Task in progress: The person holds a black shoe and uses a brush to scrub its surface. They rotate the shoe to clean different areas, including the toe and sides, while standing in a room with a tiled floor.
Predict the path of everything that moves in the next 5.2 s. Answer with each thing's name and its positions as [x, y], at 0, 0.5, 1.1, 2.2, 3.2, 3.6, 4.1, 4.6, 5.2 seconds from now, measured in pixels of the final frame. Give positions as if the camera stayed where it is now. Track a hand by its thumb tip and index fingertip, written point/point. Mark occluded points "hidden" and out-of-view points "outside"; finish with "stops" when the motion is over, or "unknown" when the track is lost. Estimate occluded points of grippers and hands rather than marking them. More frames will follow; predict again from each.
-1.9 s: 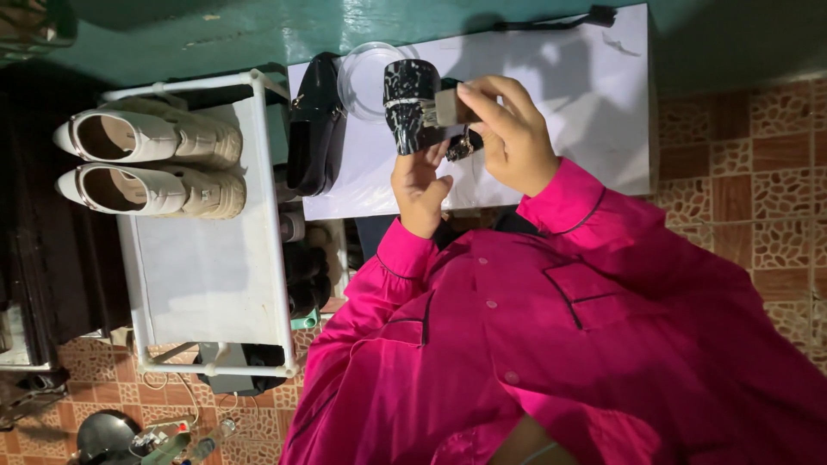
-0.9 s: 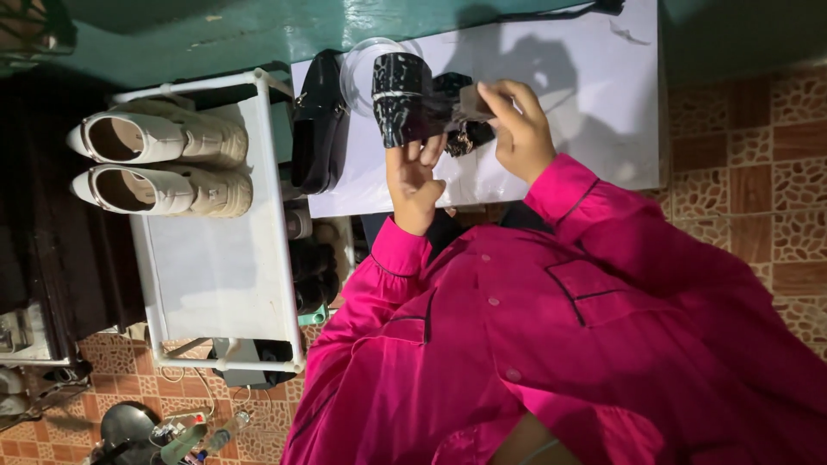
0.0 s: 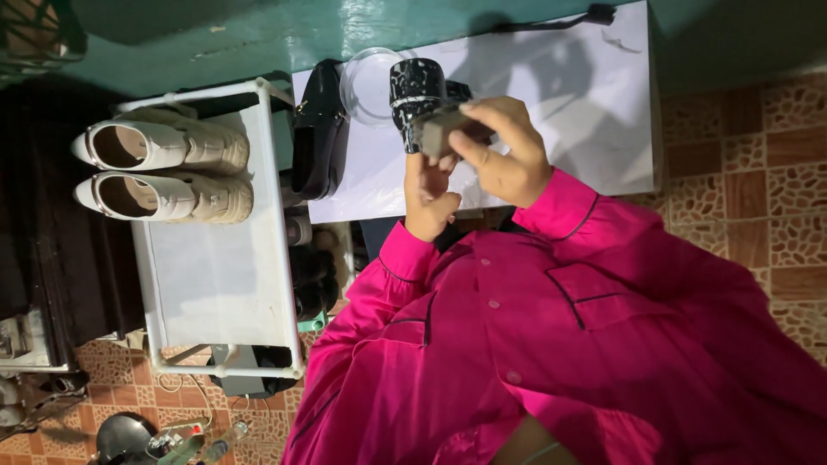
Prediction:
soapy black block-heeled shoe: [424, 103] [415, 109] [415, 108] [417, 122] [413, 123] [413, 110] [427, 101] [422, 92] [426, 106]
wooden scrub brush: [447, 132] [457, 126] [472, 106] [468, 105] [467, 107] [469, 103] [479, 111] [483, 113] [453, 64]
left hand: [454, 192]/[422, 126] [441, 189]/[401, 126] [445, 170]/[430, 127] [436, 153]/[425, 156] [436, 151]/[423, 150] [436, 143]/[434, 132] [467, 154]/[449, 119] [461, 158]/[415, 92] [449, 174]/[414, 109]
right hand: [465, 134]/[456, 125] [479, 136]/[467, 127] [496, 116]/[486, 95] [498, 110]/[477, 93] [494, 118]/[482, 93] [498, 118]/[483, 90] [491, 124]/[492, 96] [497, 127]/[505, 93] [485, 80]/[466, 47]

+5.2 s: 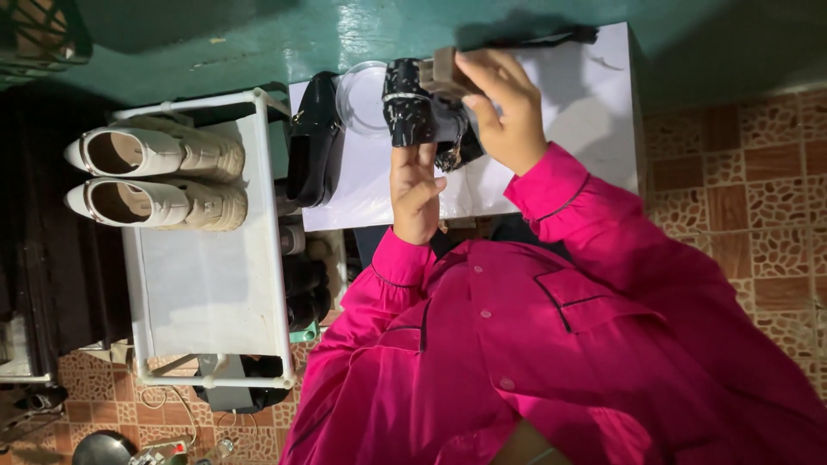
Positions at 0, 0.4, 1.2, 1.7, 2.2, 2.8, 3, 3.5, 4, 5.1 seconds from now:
soapy black block-heeled shoe: [421, 114] [416, 109] [402, 134] [405, 139] [405, 154] [408, 151] [407, 150] [416, 131] [432, 127] [420, 129]
wooden scrub brush: [447, 74] [450, 101] [480, 114] [494, 116] [450, 131] [445, 123] [445, 125] [466, 119] [478, 116] [457, 105]
left hand: [443, 179]/[410, 116] [445, 183]/[394, 110] [333, 176]/[345, 160] [327, 165]/[363, 136] [339, 175]/[382, 151] [346, 175]/[385, 151] [347, 168]/[387, 144] [352, 156]/[384, 132] [373, 148]/[404, 129] [361, 151]/[379, 136]
right hand: [478, 90]/[460, 58] [473, 115]/[466, 87] [506, 124]/[493, 101] [510, 131]/[506, 101] [462, 142]/[467, 96] [451, 136]/[448, 103] [452, 135]/[450, 102] [470, 130]/[470, 100] [482, 128]/[482, 96] [463, 118]/[458, 87]

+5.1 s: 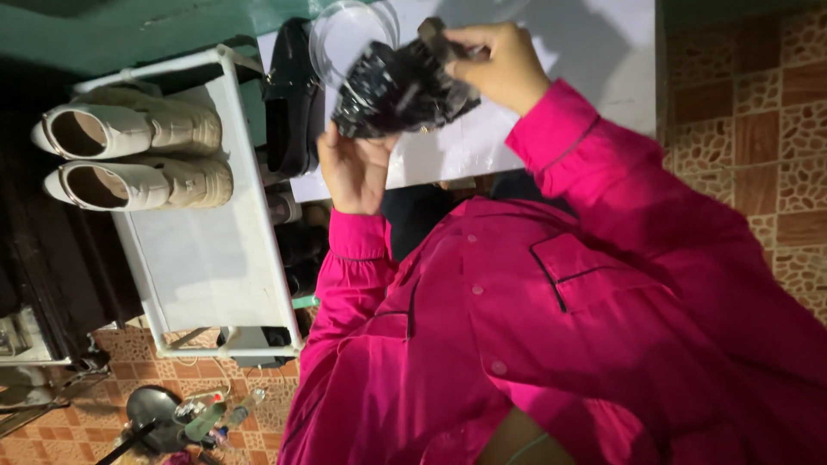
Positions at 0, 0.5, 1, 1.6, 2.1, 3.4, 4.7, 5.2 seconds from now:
soapy black block-heeled shoe: [401, 90] [391, 81] [394, 80] [398, 96] [388, 99] [405, 105] [405, 120] [398, 130]
wooden scrub brush: [443, 54] [469, 62] [474, 67] [437, 55] [422, 85] [451, 52] [425, 28] [343, 39]
left hand: [335, 122]/[353, 103] [321, 118]/[328, 104] [331, 120]/[341, 105] [343, 120]/[364, 105] [337, 124]/[349, 122] [332, 139]/[347, 119] [346, 173]/[354, 157] [352, 175]/[356, 178]
right hand: [452, 71]/[443, 32] [470, 74]/[472, 33] [480, 81]/[483, 33] [454, 72]/[450, 27] [450, 86]/[435, 62] [481, 64]/[463, 28] [439, 46]/[427, 7] [358, 42]/[339, 44]

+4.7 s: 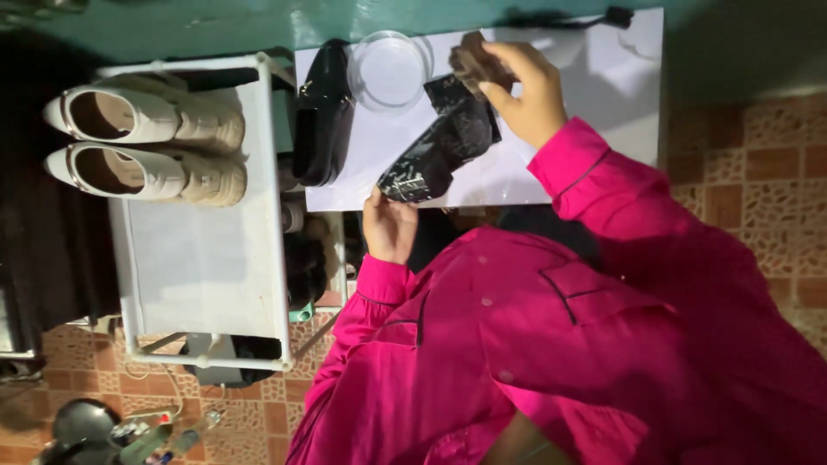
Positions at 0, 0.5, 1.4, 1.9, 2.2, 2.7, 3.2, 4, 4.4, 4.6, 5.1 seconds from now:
wooden scrub brush: [478, 65] [390, 66] [399, 45] [414, 52] [409, 45] [421, 55] [424, 48] [487, 104] [478, 108] [476, 121] [483, 122]
left hand: [378, 188]/[388, 173] [383, 191]/[386, 193] [377, 192]/[383, 192] [376, 195]/[384, 192] [378, 197]/[385, 197] [377, 194]/[384, 193] [376, 184]/[378, 195] [398, 173]/[411, 159] [403, 176]/[417, 168] stops
right hand: [487, 82]/[485, 47] [404, 70]/[384, 70] [403, 42]/[398, 17] [419, 56]/[409, 24] [418, 54]/[406, 41] [435, 62]/[412, 41] [434, 56]/[414, 29] [504, 116]/[489, 92] [486, 121]/[483, 90] [481, 133]/[480, 101] [490, 145]/[485, 109]

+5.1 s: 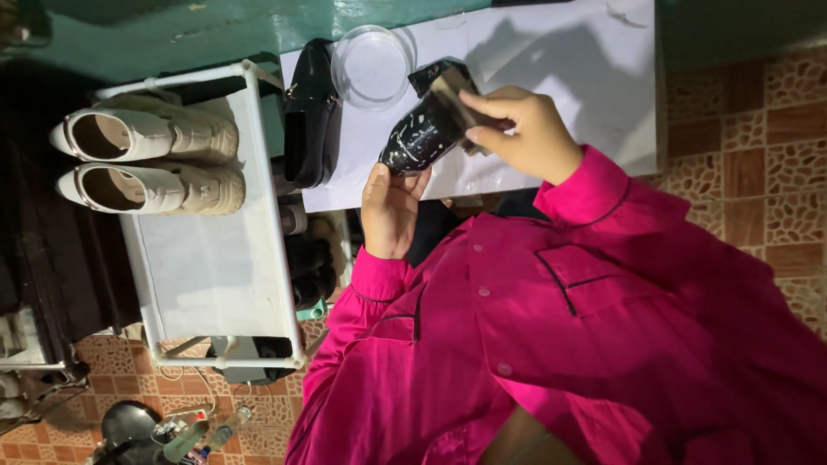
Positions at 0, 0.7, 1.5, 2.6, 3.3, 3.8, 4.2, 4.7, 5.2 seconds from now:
wooden scrub brush: [461, 108] [477, 87] [471, 81] [462, 99] [474, 78] [455, 90] [474, 82] [471, 103] [469, 109]
right hand: [471, 133]/[462, 95] [488, 103]/[482, 66] [484, 107]/[480, 71] [472, 127]/[465, 85] [484, 90]/[480, 53] [474, 113]/[466, 73] [482, 102]/[479, 65] [487, 129]/[480, 95] [483, 130]/[477, 94]

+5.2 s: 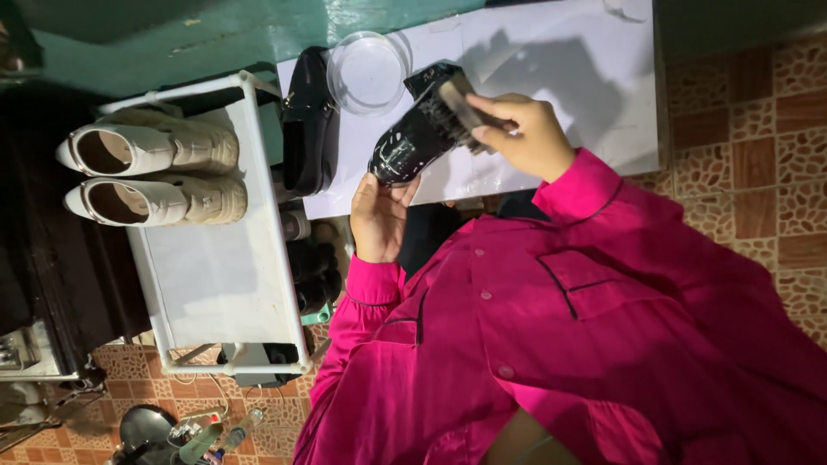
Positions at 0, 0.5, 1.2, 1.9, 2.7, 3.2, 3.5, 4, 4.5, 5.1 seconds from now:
wooden scrub brush: [460, 114] [456, 115] [447, 109] [481, 82] [441, 122] [443, 140] [451, 156] [458, 145] [458, 99] [453, 101]
left hand: [372, 177]/[384, 158] [375, 179]/[388, 163] [378, 171]/[392, 164] [383, 169]/[399, 156] [376, 174]/[388, 169] [376, 176]/[391, 163] [377, 173]/[392, 164] [376, 175]/[390, 166] [382, 171]/[394, 169] [390, 170]/[400, 151]
right hand: [476, 135]/[468, 98] [471, 136]/[464, 98] [463, 130]/[453, 90] [498, 97]/[500, 60] [455, 148]/[451, 108] [465, 159]/[455, 119] [473, 146]/[459, 140] [475, 140]/[466, 130] [473, 122]/[468, 79] [470, 108]/[466, 76]

